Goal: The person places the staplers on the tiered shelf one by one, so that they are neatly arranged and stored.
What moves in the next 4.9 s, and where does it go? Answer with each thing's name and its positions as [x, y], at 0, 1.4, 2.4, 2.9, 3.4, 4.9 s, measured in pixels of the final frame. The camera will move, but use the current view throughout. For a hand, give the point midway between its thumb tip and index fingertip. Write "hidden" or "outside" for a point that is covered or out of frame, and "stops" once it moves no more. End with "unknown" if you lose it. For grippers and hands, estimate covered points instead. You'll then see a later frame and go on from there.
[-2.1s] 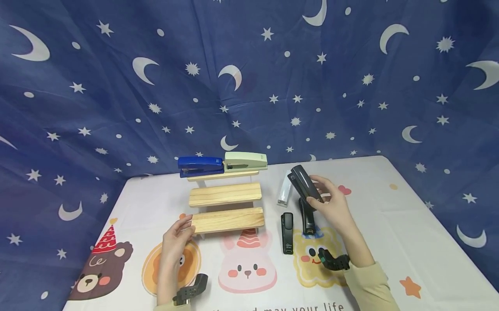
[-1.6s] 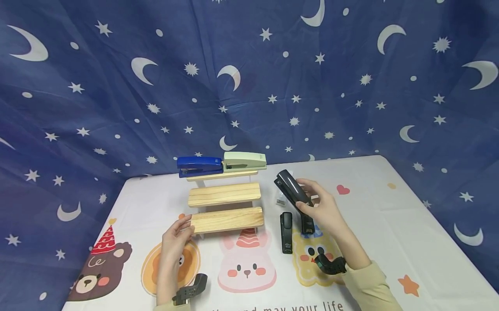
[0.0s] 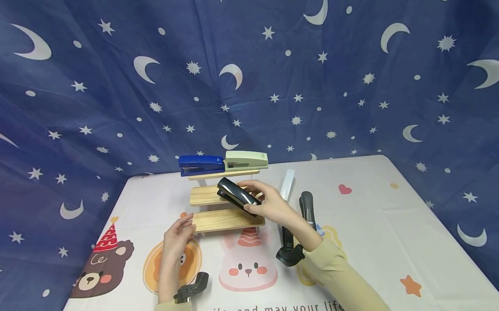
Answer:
glossy black stapler: [239, 195] [207, 193] [202, 193] [202, 193] [202, 192] [203, 188]
right hand: [241, 196] [209, 193] [205, 190] [207, 188] [208, 187] [214, 184]

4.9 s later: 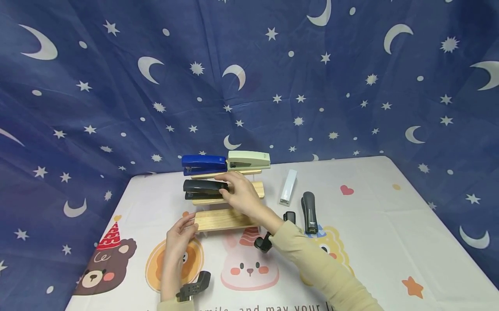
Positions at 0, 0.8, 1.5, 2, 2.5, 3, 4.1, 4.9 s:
right hand: [217, 184] [248, 186] [284, 196] [300, 202] [309, 202] stops

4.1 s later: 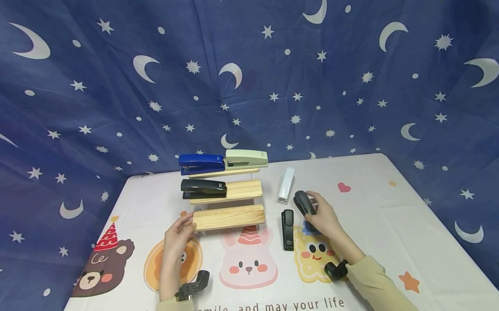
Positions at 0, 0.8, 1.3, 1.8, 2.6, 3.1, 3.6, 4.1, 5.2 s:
rounded matte black stapler: [306, 206] [307, 203] [304, 197] [300, 192] [283, 187] [269, 186] [256, 186] [251, 186] [247, 184]
right hand: [307, 203] [308, 200] [306, 195] [301, 191] [283, 186] [270, 184] [258, 184] [251, 185] [245, 181]

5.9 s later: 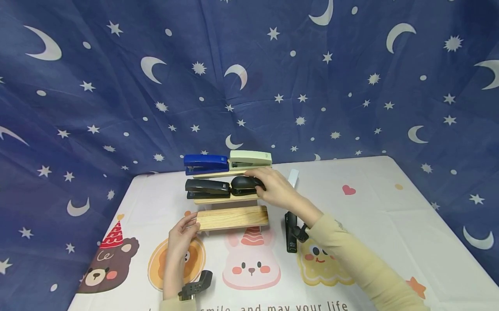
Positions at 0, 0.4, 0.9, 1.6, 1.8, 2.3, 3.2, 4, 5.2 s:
right hand: [250, 180] [253, 179] [263, 186] [284, 202] [289, 208] [295, 216] [291, 222] [292, 223] [297, 224]

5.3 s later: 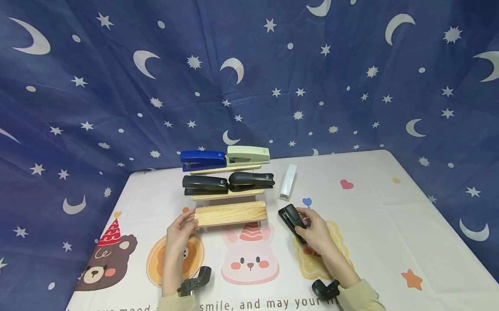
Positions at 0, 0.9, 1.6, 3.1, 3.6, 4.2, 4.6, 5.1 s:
short black stapler: [294, 223] [290, 219] [278, 213] [229, 209] [217, 211] [210, 212] stops
right hand: [296, 218] [292, 214] [280, 209] [233, 206] [220, 207] [212, 209] [208, 208] [206, 209]

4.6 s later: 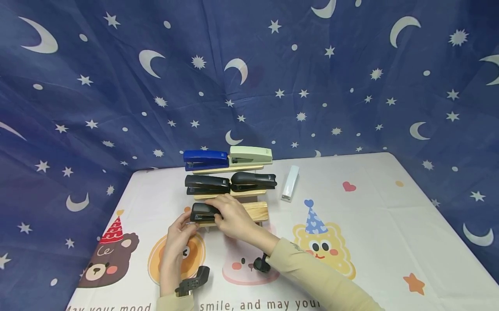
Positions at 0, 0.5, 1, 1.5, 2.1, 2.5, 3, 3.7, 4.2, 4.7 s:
right hand: [210, 208] [208, 209] [208, 209] [209, 209] [212, 207] [222, 206] [239, 206] [261, 194] [279, 186] [287, 183]

